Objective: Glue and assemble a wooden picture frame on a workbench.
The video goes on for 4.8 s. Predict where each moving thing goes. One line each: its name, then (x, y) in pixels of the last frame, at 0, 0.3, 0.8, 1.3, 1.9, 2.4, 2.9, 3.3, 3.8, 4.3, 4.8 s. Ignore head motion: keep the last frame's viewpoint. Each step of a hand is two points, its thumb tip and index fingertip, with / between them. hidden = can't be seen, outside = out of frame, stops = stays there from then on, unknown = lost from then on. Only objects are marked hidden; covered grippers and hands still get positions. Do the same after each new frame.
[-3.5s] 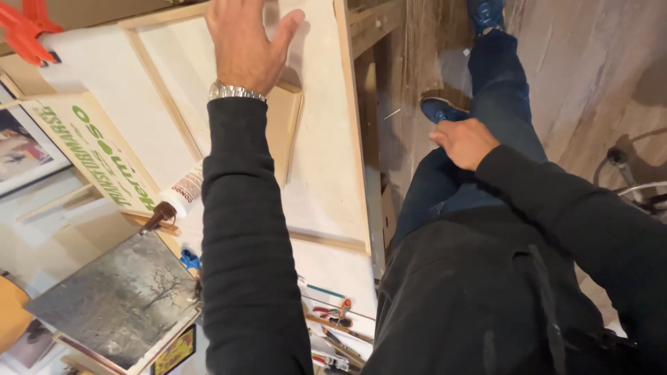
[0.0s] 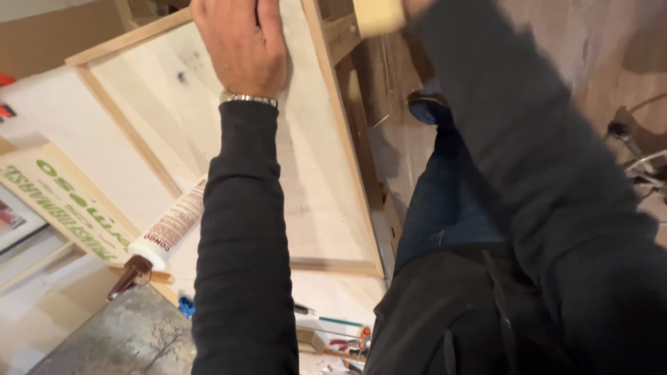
light wooden picture frame: hidden (244, 136) (253, 143) (253, 136) (253, 133) (259, 134) (259, 127) (262, 127) (264, 135) (255, 115) (264, 124)
yellow sanding block: (377, 12) (340, 69) (331, 70) (350, 130) (320, 46) (319, 47) (345, 118) (344, 118) (350, 134) (314, 38) (307, 26)
right hand: (363, 26)/outside (352, 76)/(379, 10) (341, 70)/(357, 13) (357, 117)/(374, 54) (336, 42)/outside (341, 39)/outside (361, 93)/(379, 28) (360, 98)/(377, 34) (362, 100)/(375, 44) (340, 34)/outside (338, 17)/outside

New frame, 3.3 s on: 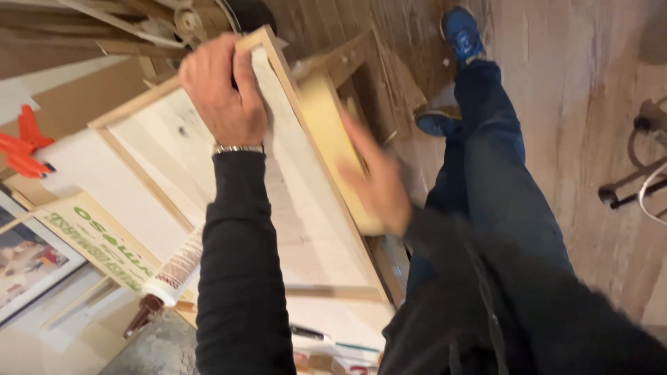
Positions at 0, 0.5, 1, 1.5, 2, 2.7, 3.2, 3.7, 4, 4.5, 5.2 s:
light wooden picture frame: (245, 179) (247, 186) (237, 171) (245, 177) (243, 177) (245, 175) (248, 176) (248, 166) (254, 177) (251, 167) (254, 168)
yellow sanding block: (339, 151) (344, 163) (305, 81) (298, 71) (344, 159) (309, 90) (348, 162) (313, 82) (344, 142) (312, 59) (333, 104)
left hand: (244, 53)/(241, 44) (244, 52)/(241, 42) (242, 49)/(240, 40) (240, 49)/(239, 39) (239, 44)/(238, 36) (241, 46)/(241, 38) (243, 44)/(240, 35) (248, 41)/(245, 31) stops
right hand: (331, 145)/(336, 88) (335, 145)/(338, 96) (308, 91)/(315, 36) (300, 79)/(306, 16) (338, 147)/(340, 89) (312, 96)/(316, 43) (343, 153)/(348, 101) (316, 84)/(323, 32) (335, 127)/(340, 73) (322, 94)/(329, 35) (336, 124)/(344, 70)

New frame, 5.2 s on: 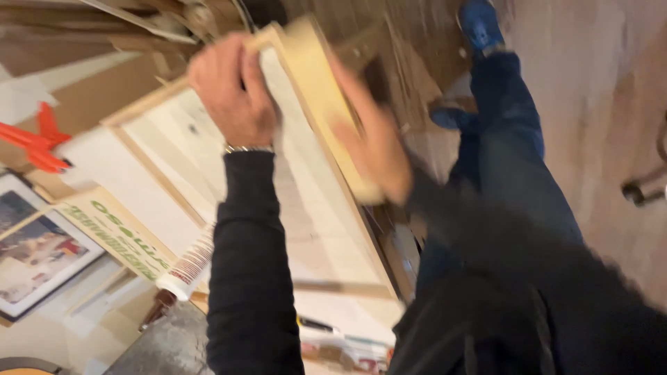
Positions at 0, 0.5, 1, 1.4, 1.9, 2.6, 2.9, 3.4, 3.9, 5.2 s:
light wooden picture frame: (255, 175) (254, 180) (248, 177) (249, 173) (255, 178) (256, 184) (256, 181) (246, 168) (255, 221) (290, 210)
yellow sanding block: (331, 110) (300, 55) (357, 201) (348, 153) (365, 202) (306, 77) (344, 139) (320, 51) (365, 31) (314, 104)
left hand: (250, 51)/(246, 39) (248, 54)/(245, 43) (243, 53)/(240, 38) (242, 51)/(241, 40) (242, 51)/(242, 36) (245, 52)/(244, 38) (239, 45)/(239, 33) (252, 45)/(247, 27) (337, 100)/(270, 95) (364, 146)/(301, 146)
right hand: (335, 131)/(342, 77) (296, 33)/(301, 9) (356, 199)/(347, 181) (352, 168)/(338, 142) (362, 218)/(352, 188) (287, 41)/(291, 2) (344, 137)/(342, 89) (309, 41)/outside (313, 33)/(311, 30) (317, 102)/(301, 88)

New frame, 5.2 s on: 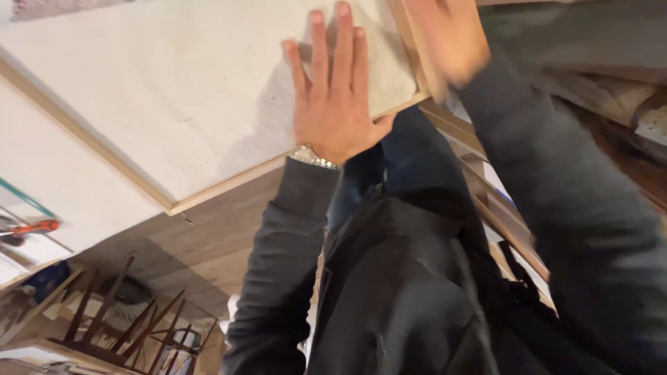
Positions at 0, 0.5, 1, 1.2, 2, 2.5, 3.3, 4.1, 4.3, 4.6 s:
light wooden picture frame: (208, 52) (216, 62) (226, 57) (223, 40) outside outside (181, 6) (211, 7) outside outside
yellow sanding block: (425, 42) (422, 67) (431, 32) (445, 64) (455, 75) (454, 29) (476, 75) (367, 128) (360, 123) (340, 25)
left hand: (392, 111)/(355, 38) (394, 117)/(359, 36) (397, 112)/(357, 39) (404, 114)/(366, 38) (404, 95)/(367, 11) (407, 85)/(362, 9) (412, 75)/outside outside outside outside
right hand: (438, 51)/(436, 13) (417, 23)/(414, 7) (430, 16)/(425, 5) (444, 42)/(436, 12) (456, 76)/(457, 21) (456, 22)/outside (475, 85)/(468, 21) (345, 133)/(364, 90) (331, 128)/(354, 77) outside

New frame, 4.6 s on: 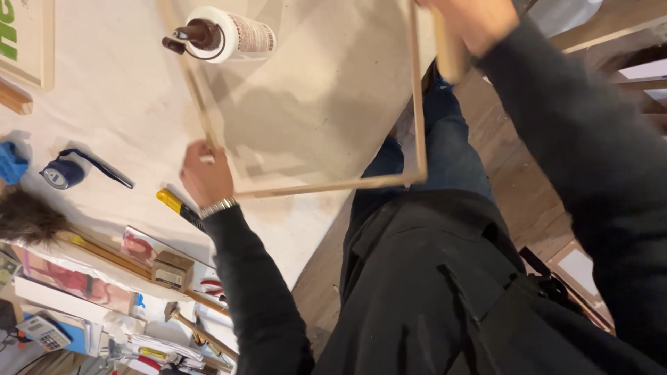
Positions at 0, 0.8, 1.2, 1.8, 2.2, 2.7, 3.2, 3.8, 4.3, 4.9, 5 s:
light wooden picture frame: (307, 78) (209, 58) (209, 58) (231, 54) (286, 27) (295, 21) (305, 18) (303, 18) (316, 13) (320, 17) (319, 25)
yellow sanding block: (448, 36) (505, 84) (455, 125) (362, 137) (431, 102) (425, 113) (423, 105) (418, 108) (417, 111) (437, 96) (468, 31)
left hand: (221, 149)/(213, 146) (230, 209)/(231, 183) (223, 197)/(226, 176) (225, 183)/(231, 178) (267, 165)/(274, 158) outside outside outside outside outside outside
right hand: (438, 12)/(434, 12) (489, 89)/(497, 58) (438, 133)/(453, 109) (365, 158)/(362, 123) (424, 121)/(447, 89) (403, 117)/(422, 100) (407, 106)/(421, 97) (403, 109)/(416, 96) (402, 111)/(414, 97) (432, 99)/(453, 71) (469, 32)/(492, 3)

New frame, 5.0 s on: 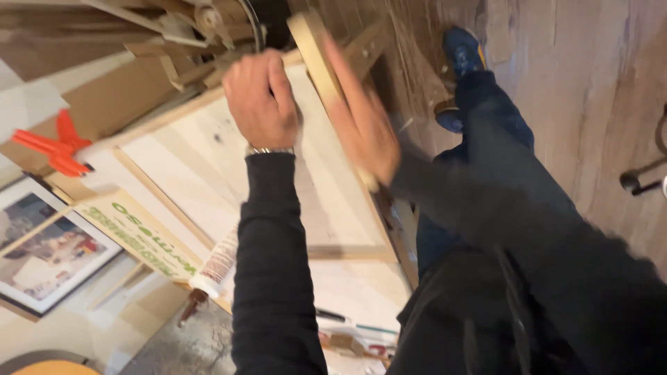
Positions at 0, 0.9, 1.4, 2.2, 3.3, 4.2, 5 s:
light wooden picture frame: (266, 167) (257, 161) (254, 161) (255, 159) (255, 153) (252, 148) (252, 141)
yellow sanding block: (329, 94) (324, 62) (355, 120) (342, 91) (331, 58) (346, 95) (359, 118)
left hand: (276, 58)/(283, 57) (276, 53)/(281, 46) (272, 49)/(278, 44) (273, 50)/(277, 46) (265, 37)/(270, 34) (261, 28)/(269, 26) (257, 19)/(264, 19)
right hand: (330, 95)/(331, 41) (342, 62)/(342, 22) (351, 108)/(364, 57) (328, 76)/(341, 19) (316, 30)/outside (339, 95)/(347, 21) (357, 116)/(362, 58)

